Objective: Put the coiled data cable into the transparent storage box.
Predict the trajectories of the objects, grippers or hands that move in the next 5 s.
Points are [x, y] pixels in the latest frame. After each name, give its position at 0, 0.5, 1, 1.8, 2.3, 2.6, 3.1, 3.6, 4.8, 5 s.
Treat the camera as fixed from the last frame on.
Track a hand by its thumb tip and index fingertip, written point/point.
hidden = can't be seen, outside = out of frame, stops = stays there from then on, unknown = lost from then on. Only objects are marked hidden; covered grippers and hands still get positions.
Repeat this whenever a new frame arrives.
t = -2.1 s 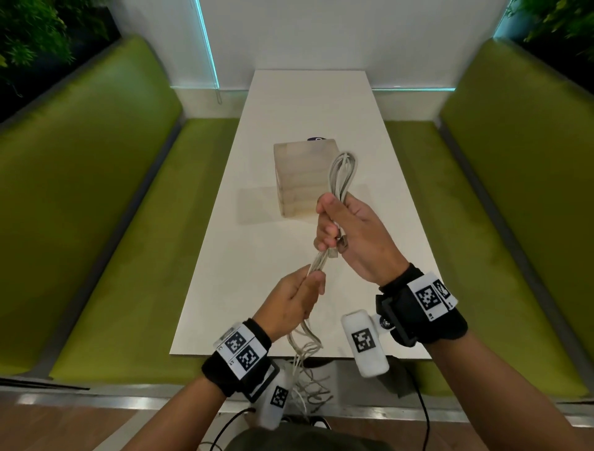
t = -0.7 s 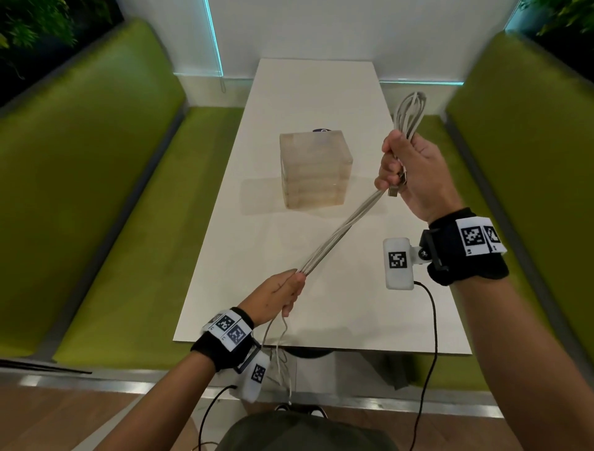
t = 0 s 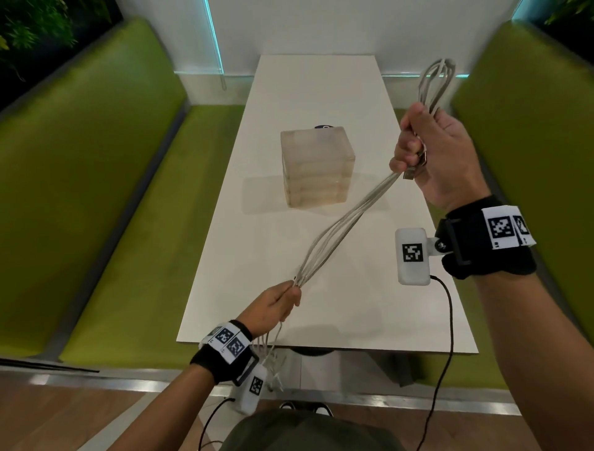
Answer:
white data cable bundle: [408, 158] [342, 162] [326, 221] [313, 270] [319, 279] [317, 275] [329, 207] [333, 190] [290, 235] [291, 238]
left hand: [299, 287]/[298, 304] [345, 205]/[341, 196] [303, 218]/[314, 256] [319, 224]/[331, 281] [327, 268]/[308, 297] [325, 247]/[304, 289] [316, 256]/[313, 279] [313, 243]/[309, 254] [304, 206]/[293, 202] [302, 208]/[300, 198]
right hand: [415, 103]/[409, 127] [333, 149]/[328, 171] [337, 218]/[342, 231] [338, 249]/[328, 252] [320, 296]/[323, 289] [312, 288]/[308, 286] [334, 212]/[355, 215] [335, 195]/[368, 203] [278, 253]/[283, 259] [277, 257]/[282, 272]

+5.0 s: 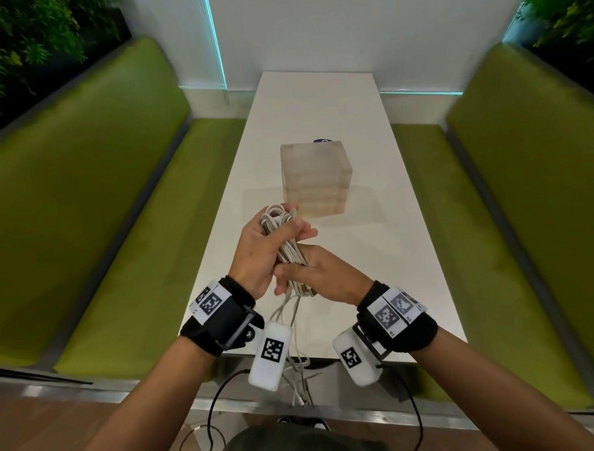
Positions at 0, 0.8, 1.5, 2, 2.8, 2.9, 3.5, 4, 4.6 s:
white data cable bundle: [289, 247] [329, 199] [347, 195] [349, 206] [325, 264] [323, 269] [313, 283] [313, 270] [344, 205]
left hand: [299, 218]/[297, 209] [324, 262]/[328, 268] [297, 262]/[294, 289] [292, 266]/[284, 290] [277, 239]/[306, 268] [287, 241]/[313, 267] [328, 275]/[319, 285] [320, 275]/[319, 274] [289, 266]/[285, 279]
right hand: [274, 266]/[279, 281] [308, 201]/[317, 225] [328, 204]/[329, 221] [333, 221]/[344, 234] [335, 276]/[342, 272] [333, 276]/[330, 267] [324, 286]/[317, 258] [323, 279]/[334, 282] [331, 218]/[348, 230]

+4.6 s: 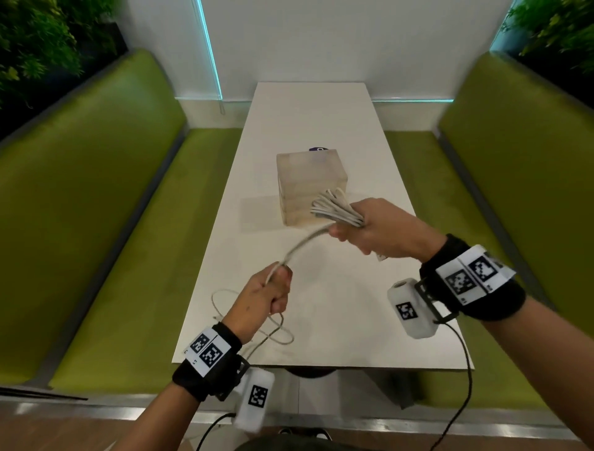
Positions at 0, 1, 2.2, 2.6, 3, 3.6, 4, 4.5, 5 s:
white data cable bundle: [340, 213] [320, 237] [296, 269] [307, 258] [329, 240] [312, 272] [334, 231] [357, 219] [324, 268]
left hand: [287, 274]/[283, 287] [284, 235]/[297, 246] [309, 239]/[302, 248] [318, 272]/[291, 227] [317, 298]/[318, 310] [314, 346]/[307, 366] [289, 295]/[293, 320] [287, 281]/[279, 306] [298, 270]/[288, 295]
right hand: [327, 227]/[344, 238] [300, 254]/[316, 258] [278, 290]/[288, 306] [288, 273]/[290, 281] [306, 247]/[313, 260] [295, 278]/[304, 291] [312, 241]/[321, 250] [333, 228]/[341, 238] [322, 302]/[333, 291]

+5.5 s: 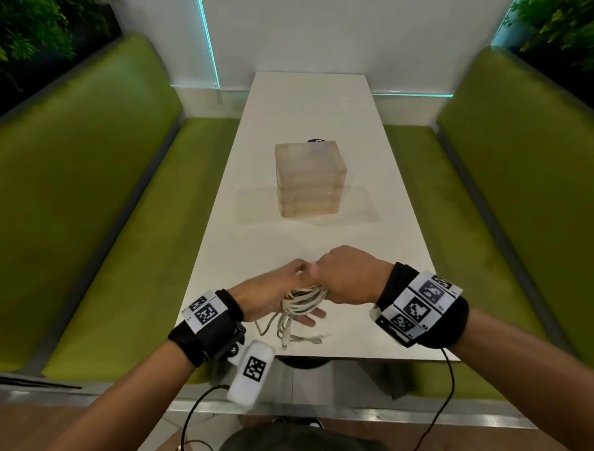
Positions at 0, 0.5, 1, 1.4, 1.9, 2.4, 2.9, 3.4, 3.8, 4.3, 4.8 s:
white data cable bundle: [303, 300] [305, 295] [311, 226] [290, 244] [283, 251] [279, 247] [252, 217] [242, 217] [254, 247] [256, 255] [256, 255]
transparent storage box with drawers: [310, 179] [310, 179] [310, 179] [310, 179] [310, 179] [310, 179] [304, 166] [301, 183] [304, 218] [305, 227] [305, 228]
clear drawer with yellow handle: hidden hidden hidden hidden hidden hidden hidden [283, 212] [300, 256] [304, 275] [302, 298]
left hand: [321, 266]/[321, 280] [318, 287]/[323, 267] [273, 239]/[279, 261] [265, 219]/[275, 208] [306, 239]/[284, 215] [290, 226]/[267, 201] [261, 201]/[260, 208] [255, 200]/[247, 205] [277, 225]/[264, 232] [282, 235]/[270, 241] [283, 235]/[270, 241]
right hand: [319, 285]/[305, 278] [320, 287]/[311, 282] [307, 246]/[310, 233] [268, 271]/[282, 253] [272, 266]/[267, 258] [273, 273]/[278, 276] [275, 203]/[288, 186] [295, 204]/[299, 197] [331, 244]/[322, 227] [307, 300]/[301, 287] [301, 332]/[306, 329]

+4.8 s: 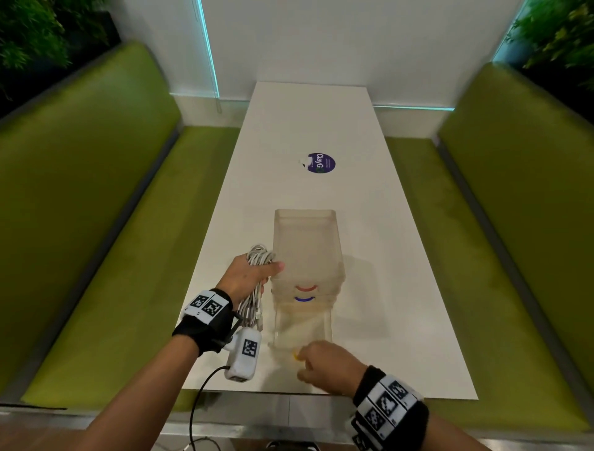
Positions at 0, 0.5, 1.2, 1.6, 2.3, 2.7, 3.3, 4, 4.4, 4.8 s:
white data cable bundle: [254, 285] [254, 286] [274, 311] [301, 333] [291, 313] [285, 317] [295, 326] [294, 322] stops
clear drawer with yellow handle: [303, 331] [304, 349] [292, 371] [292, 371] [292, 371] [280, 357] [291, 359] [298, 358] stops
left hand: [283, 263]/[269, 270] [283, 262]/[268, 271] [277, 282]/[284, 264] [289, 284]/[266, 244] [288, 279]/[298, 254] [289, 278]/[300, 254] [291, 354]/[301, 328] [293, 346]/[295, 342] [271, 349]/[293, 345] [278, 348]/[285, 330]
right hand: [301, 368]/[306, 363] [318, 374]/[305, 370] [263, 332]/[264, 290] [304, 349]/[308, 331] [306, 331]/[313, 310] [263, 334]/[303, 305] [308, 373]/[303, 338] [316, 386]/[308, 364] [317, 360]/[300, 341] [312, 379]/[291, 337]

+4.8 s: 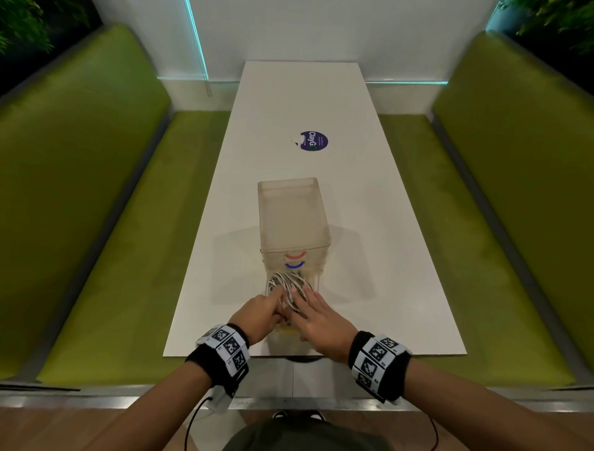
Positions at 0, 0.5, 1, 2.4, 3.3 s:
white data cable bundle: [289, 290] [286, 290] [287, 294] [284, 282] [294, 276]
clear drawer with yellow handle: [291, 306] [289, 307] [288, 298] [291, 281] [290, 276]
left hand: [277, 316]/[283, 299] [283, 312]/[286, 298] [273, 275]/[278, 267] [284, 245]/[296, 223] [284, 249]/[297, 228]
right hand: [311, 343]/[289, 305] [307, 330]/[285, 297] [303, 331]/[287, 301] [309, 316]/[304, 300] [310, 301]/[302, 291]

